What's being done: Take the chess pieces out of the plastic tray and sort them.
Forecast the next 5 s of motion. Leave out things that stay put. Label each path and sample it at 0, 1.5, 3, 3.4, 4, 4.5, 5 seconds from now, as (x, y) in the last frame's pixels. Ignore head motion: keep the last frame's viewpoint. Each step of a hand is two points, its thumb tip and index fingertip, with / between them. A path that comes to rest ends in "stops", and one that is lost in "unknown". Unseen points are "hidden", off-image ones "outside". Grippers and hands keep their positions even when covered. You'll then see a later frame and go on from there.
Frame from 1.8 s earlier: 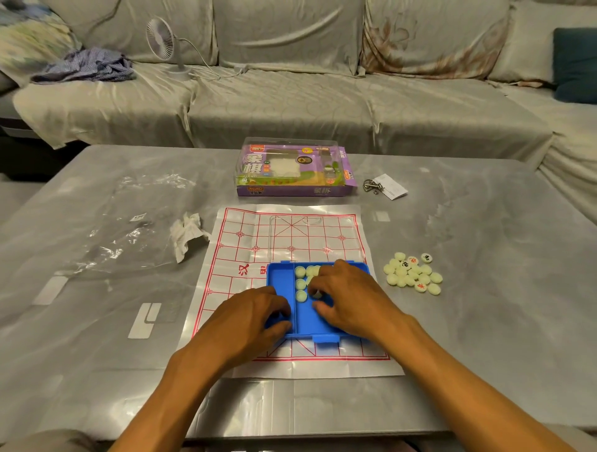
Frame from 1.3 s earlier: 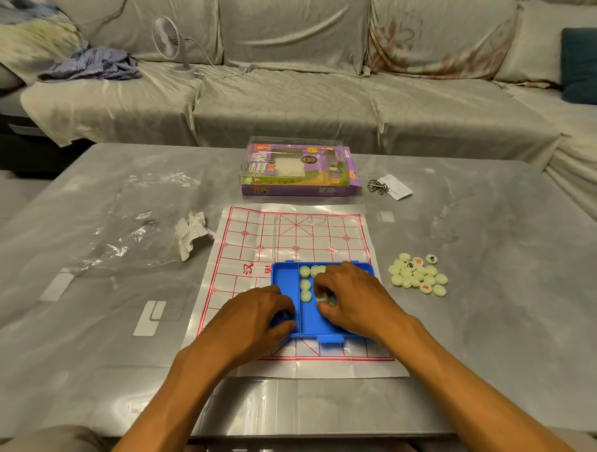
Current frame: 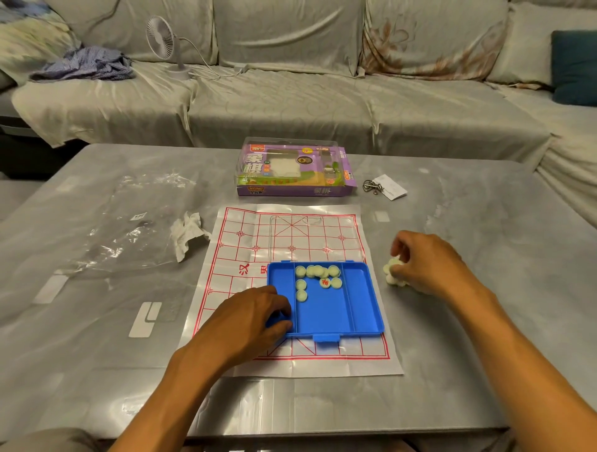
round chess piece with red character: (325, 282) (325, 282) (325, 282) (325, 282) (325, 282) (325, 282) (367, 271)
right hand: (389, 269)/(392, 255) (301, 298)/(296, 272) (321, 284)/(312, 264) (313, 293)/(306, 273) (329, 289)/(323, 276) (318, 291)/(309, 281) (362, 274)/(356, 268)

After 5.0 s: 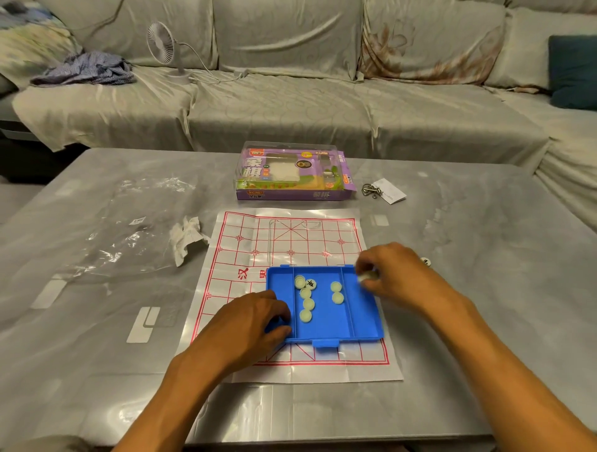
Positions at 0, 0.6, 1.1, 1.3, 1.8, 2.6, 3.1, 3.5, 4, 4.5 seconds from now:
round chess piece with red character: (365, 277) (378, 279) (388, 282) stops
round chess piece with black character: (311, 284) (311, 284) (311, 284) (311, 284) (311, 284) (311, 284) (311, 284) (311, 284) (320, 295) (316, 294)
right hand: (361, 279)/(355, 273) (331, 299)/(329, 292) (323, 304)/(320, 299) (333, 300)/(323, 288) (311, 317)/(313, 309) (292, 314)/(290, 308) (400, 271)/(393, 262) (379, 260)/(373, 247) (316, 304)/(300, 284) (310, 296)/(308, 292)

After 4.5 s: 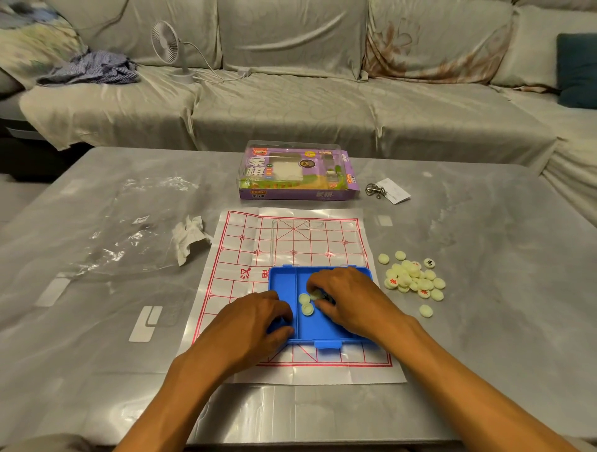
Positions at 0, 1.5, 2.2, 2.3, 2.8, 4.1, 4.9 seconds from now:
left hand: (298, 323)/(299, 313) (299, 324)/(298, 314) (299, 323)/(299, 313) (298, 322)/(299, 315) (299, 323)/(300, 313) (288, 296)/(281, 310) (323, 336)/(316, 315)
right hand: (313, 296)/(311, 292) (299, 290)/(296, 283) (392, 271)/(389, 261) (406, 280)/(401, 267) (406, 270)/(401, 257) (396, 269)/(378, 255) (319, 340)/(313, 303)

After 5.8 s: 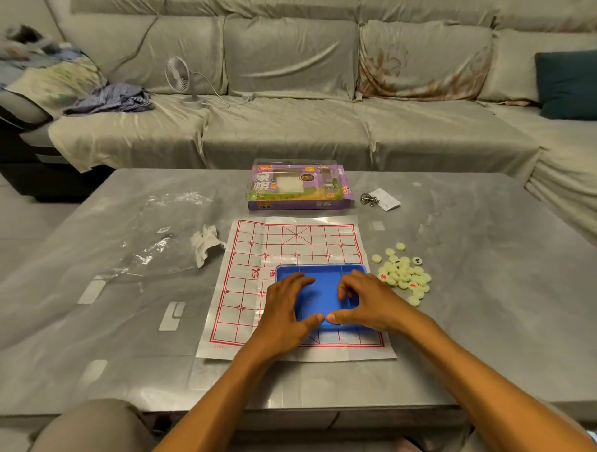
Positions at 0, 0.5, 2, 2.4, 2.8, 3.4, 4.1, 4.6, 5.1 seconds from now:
blue plastic tray with clear lid: (323, 295) (324, 296) (466, 231) stops
round chess piece with black character: hidden hidden hidden hidden hidden hidden (479, 284) (475, 301) (475, 301)
left hand: (326, 316)/(315, 278) (325, 312)/(309, 273) (341, 263)/(336, 258) (408, 315)/(407, 303) (410, 320)/(407, 308) (394, 307)/(376, 278) (393, 305)/(374, 279) (389, 305)/(374, 278) (395, 307)/(375, 279)
right hand: (329, 319)/(340, 298) (337, 332)/(321, 271) (421, 255)/(422, 247) (412, 304)/(411, 290) (409, 305)/(418, 301) (406, 297)/(413, 285) (410, 288)/(411, 285) (418, 302)/(412, 299) (418, 289)/(419, 282)

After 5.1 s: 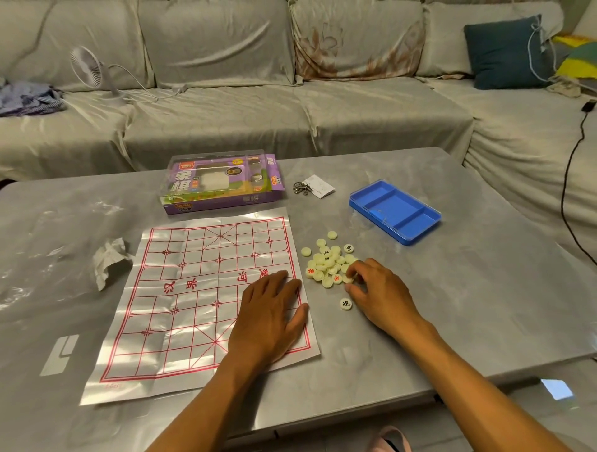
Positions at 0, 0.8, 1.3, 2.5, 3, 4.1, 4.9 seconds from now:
round chess piece with red character: hidden (374, 276) hidden (414, 276) stops
right hand: (345, 280)/(347, 272) (377, 264)/(379, 266) (357, 290)/(359, 287) (324, 290)/(321, 272) (343, 268)/(342, 276) (329, 274)/(329, 262) (352, 284)/(356, 275)

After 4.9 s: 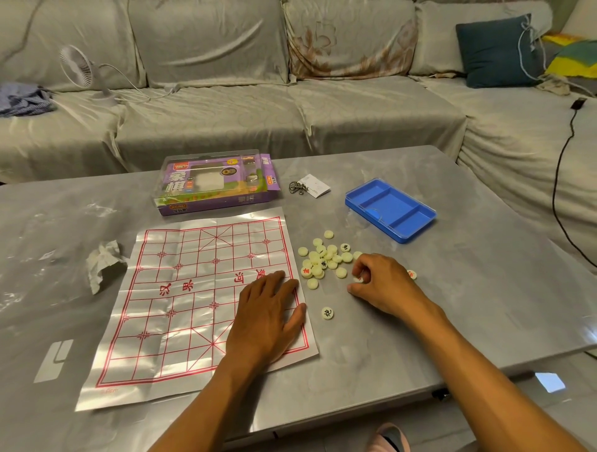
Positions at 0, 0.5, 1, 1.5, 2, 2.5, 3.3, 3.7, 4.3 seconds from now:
round chess piece with red character: (341, 272) (341, 272) (343, 273) (367, 272) hidden hidden (380, 274) hidden hidden
round chess piece with black character: hidden hidden hidden hidden hidden (351, 275) (321, 290) (330, 306) (330, 306)
round chess piece with red character: (312, 283) (312, 283) (312, 283) (312, 283) (312, 283) (312, 283) (333, 281) (343, 280) hidden
right hand: (349, 283)/(352, 274) (354, 268)/(353, 258) (347, 263)/(346, 272) (365, 267)/(364, 265) (355, 266)/(355, 260) (355, 263)/(350, 264) (311, 288)/(310, 278) (343, 268)/(337, 264) (371, 267)/(369, 264)

